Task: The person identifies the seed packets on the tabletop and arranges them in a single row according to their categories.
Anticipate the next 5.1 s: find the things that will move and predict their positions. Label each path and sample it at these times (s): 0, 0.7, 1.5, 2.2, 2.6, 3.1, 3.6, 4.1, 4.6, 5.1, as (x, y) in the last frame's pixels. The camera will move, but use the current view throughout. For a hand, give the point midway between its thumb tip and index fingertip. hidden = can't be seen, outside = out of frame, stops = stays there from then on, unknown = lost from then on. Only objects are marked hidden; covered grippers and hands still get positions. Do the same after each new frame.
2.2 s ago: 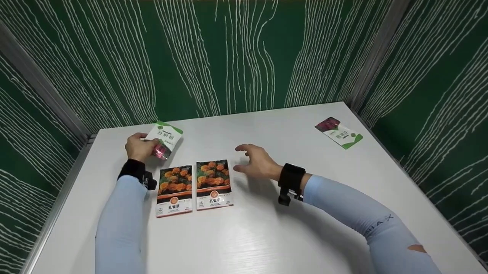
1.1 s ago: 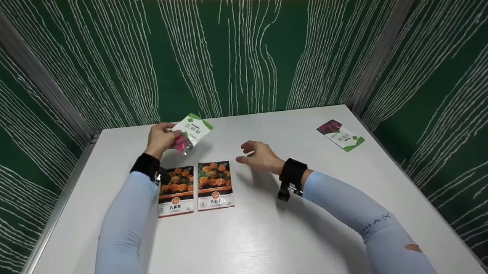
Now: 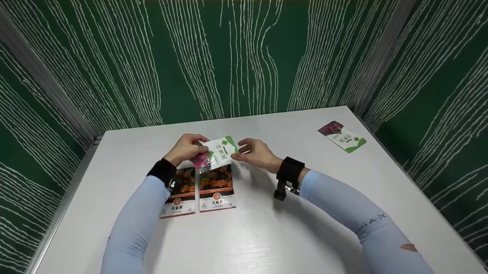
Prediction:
white and green seed packet with purple flowers: (216, 153) (226, 167) (236, 160) (248, 152) (248, 159) (252, 170) (253, 180) stops
left hand: (219, 145) (235, 154) (234, 143) (246, 151) (245, 153) (248, 156) (251, 166) (250, 171) stops
right hand: (245, 150) (243, 154) (255, 155) (267, 147) (270, 158) (273, 172) (276, 182) stops

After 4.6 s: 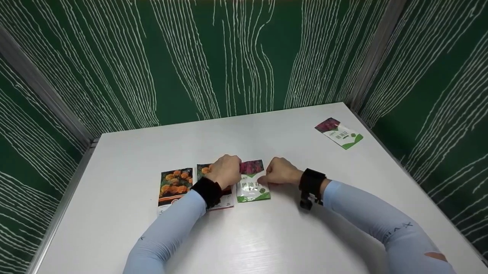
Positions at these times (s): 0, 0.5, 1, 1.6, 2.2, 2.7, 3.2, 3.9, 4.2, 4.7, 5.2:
left hand: (247, 172) (248, 172) (250, 171) (251, 169) (250, 172) (249, 173) (248, 175) (247, 177) (245, 178) (243, 178) (236, 175)
right hand: (276, 182) (275, 179) (277, 160) (289, 137) (311, 135) (335, 130) (343, 137) (351, 133) (354, 134) (355, 135) (355, 128)

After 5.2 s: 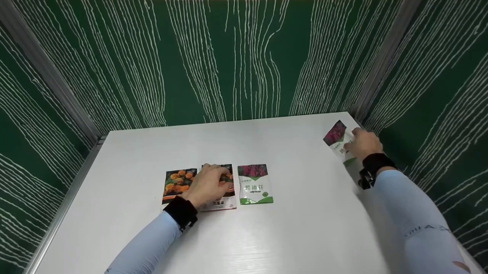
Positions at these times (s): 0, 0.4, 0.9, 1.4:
white and green seed packet with purple flowers: (342, 142) (334, 142) (314, 144) (303, 164)
left hand: (240, 177) (232, 174) (230, 173) (228, 169)
right hand: (359, 137) (350, 138) (330, 142) (323, 156)

